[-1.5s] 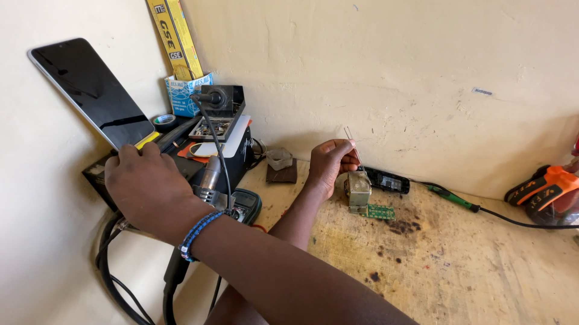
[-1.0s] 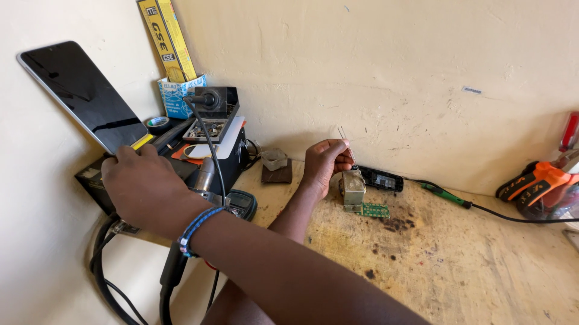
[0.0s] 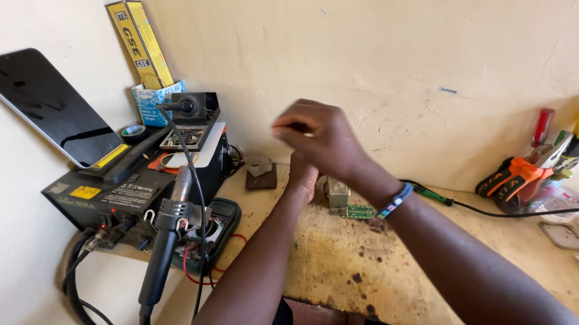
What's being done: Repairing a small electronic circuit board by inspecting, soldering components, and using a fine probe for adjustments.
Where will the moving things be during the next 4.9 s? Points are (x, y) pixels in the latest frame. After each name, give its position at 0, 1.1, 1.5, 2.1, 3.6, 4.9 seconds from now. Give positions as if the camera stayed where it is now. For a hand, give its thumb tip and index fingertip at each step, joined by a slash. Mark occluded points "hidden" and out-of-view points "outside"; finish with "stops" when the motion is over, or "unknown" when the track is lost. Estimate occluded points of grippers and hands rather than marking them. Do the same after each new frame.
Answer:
metal tweezers: hidden (363, 148) (382, 181) (383, 201) (380, 205) (374, 198)
left hand: (336, 144)/(337, 153) (362, 147)/(360, 144) (350, 150)/(350, 150) (361, 141)/(359, 156) (355, 145)/(353, 158) (355, 145)/(354, 158)
right hand: (279, 134)/(275, 132) (363, 162)/(362, 148) (383, 183)/(375, 176) (382, 202)/(378, 202) (382, 201)/(374, 205) (379, 192)/(373, 200)

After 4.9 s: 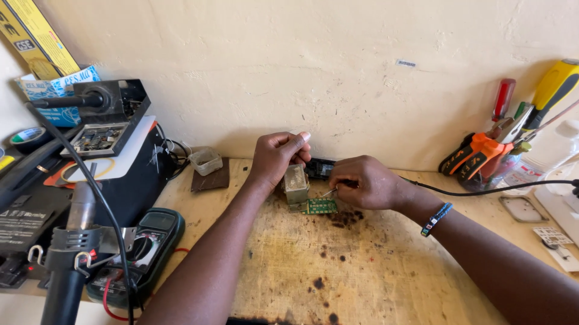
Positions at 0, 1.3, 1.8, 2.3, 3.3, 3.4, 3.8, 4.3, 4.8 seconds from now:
right hand: (336, 183)/(331, 192) (336, 188)/(341, 201) (338, 189)/(334, 197) (340, 193)/(326, 192) (347, 191)/(326, 192) (348, 190)/(325, 191) (348, 192)/(328, 196) (345, 197)/(333, 201) (343, 197)/(332, 201)

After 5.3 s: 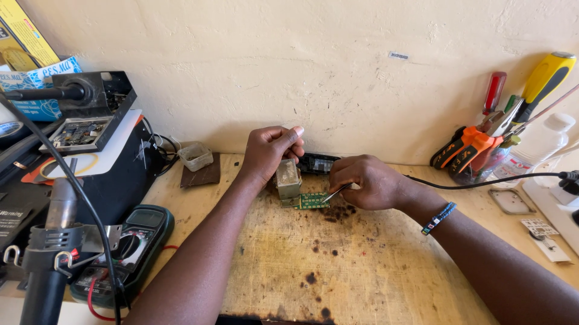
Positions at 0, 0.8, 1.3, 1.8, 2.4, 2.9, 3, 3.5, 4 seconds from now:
metal tweezers: (334, 193) (336, 164) (336, 160) (333, 159) (302, 171) (314, 119) (313, 111) (300, 115) (299, 121)
left hand: (302, 127)/(303, 141) (300, 124)/(300, 138) (284, 116)/(287, 131) (283, 115)/(287, 133) (272, 115)/(278, 132) (280, 114)/(287, 129) (285, 118)/(295, 125) (295, 118)/(298, 114) (303, 121)/(303, 121)
right hand: (341, 191)/(327, 194) (336, 166)/(327, 164) (334, 163)/(334, 161) (332, 166)/(332, 165) (287, 188)/(285, 150) (315, 129)/(312, 119) (310, 117)/(308, 106) (306, 123)/(307, 118) (305, 132)/(307, 126)

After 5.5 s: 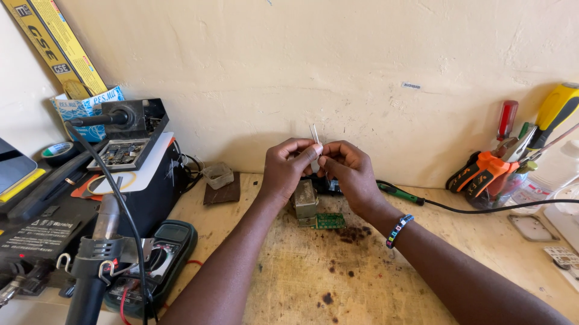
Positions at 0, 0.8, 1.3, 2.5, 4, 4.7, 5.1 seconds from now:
metal tweezers: (318, 143) (315, 143) (307, 152) (306, 155) (334, 148) (355, 166) (353, 161)
black soldering iron cord: (122, 202) (122, 202) (122, 202) (82, 223) (81, 208) stops
left hand: (323, 147)/(319, 141) (318, 145)/(315, 142) (303, 145)/(306, 147) (304, 144)/(307, 149) (306, 141)/(308, 144) (304, 166)/(304, 170) (306, 173)/(305, 172)
right hand: (321, 158)/(318, 154) (328, 153)/(319, 153) (226, 188)/(216, 180) (77, 263)/(110, 256) (342, 161)/(339, 159) (357, 168)/(365, 174) (352, 170)/(356, 180)

